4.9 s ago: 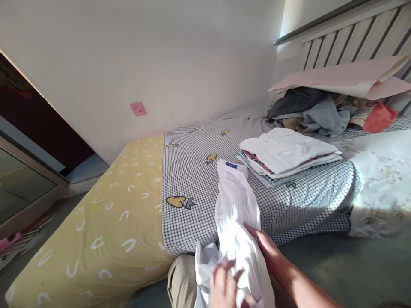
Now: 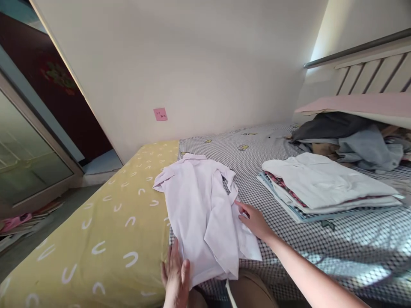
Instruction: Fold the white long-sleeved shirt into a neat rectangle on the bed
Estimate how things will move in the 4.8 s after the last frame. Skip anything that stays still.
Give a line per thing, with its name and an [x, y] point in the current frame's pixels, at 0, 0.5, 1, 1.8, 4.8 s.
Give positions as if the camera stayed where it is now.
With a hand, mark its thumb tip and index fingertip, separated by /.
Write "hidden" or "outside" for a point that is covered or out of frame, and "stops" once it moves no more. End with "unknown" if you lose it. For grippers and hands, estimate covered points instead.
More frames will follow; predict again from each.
left hand: [182, 259]/[177, 243] [188, 274]/[190, 250] [183, 282]/[191, 254] [186, 276]/[189, 264] unknown
right hand: [240, 216]/[233, 203] [253, 218]/[254, 219] [284, 190]/[290, 179] [268, 222]/[266, 224] unknown

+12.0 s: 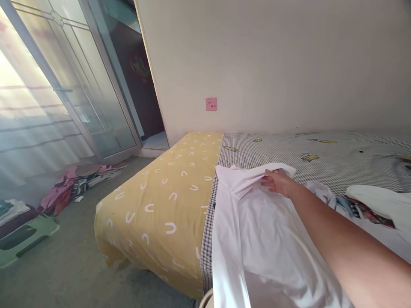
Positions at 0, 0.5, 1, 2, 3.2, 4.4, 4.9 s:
white long-sleeved shirt: [270, 244] [291, 275] [289, 261] [290, 261] [291, 267] [292, 265] [279, 248]
right hand: [264, 172]/[263, 170] [264, 238]/[257, 229] outside outside outside outside [279, 291]/[280, 302]

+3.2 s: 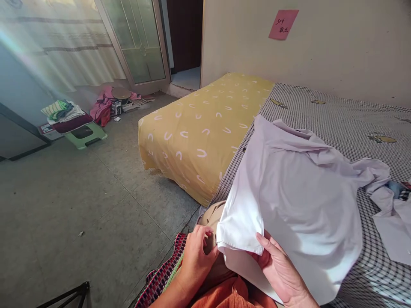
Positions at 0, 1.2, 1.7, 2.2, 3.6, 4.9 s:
white long-sleeved shirt: [292, 205] [293, 205] [289, 193] [284, 181] hidden [282, 171]
left hand: [211, 247]/[213, 236] [193, 239]/[201, 231] unknown
right hand: [256, 232]/[253, 217] [246, 237]/[240, 234] [283, 209]/[277, 215] [283, 186]/[282, 174] unknown

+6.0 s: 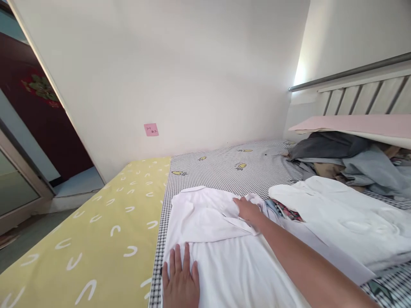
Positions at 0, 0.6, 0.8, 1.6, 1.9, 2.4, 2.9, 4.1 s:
white long-sleeved shirt: [225, 257] hidden hidden [223, 268] [223, 268] [223, 263] [224, 253] [229, 263]

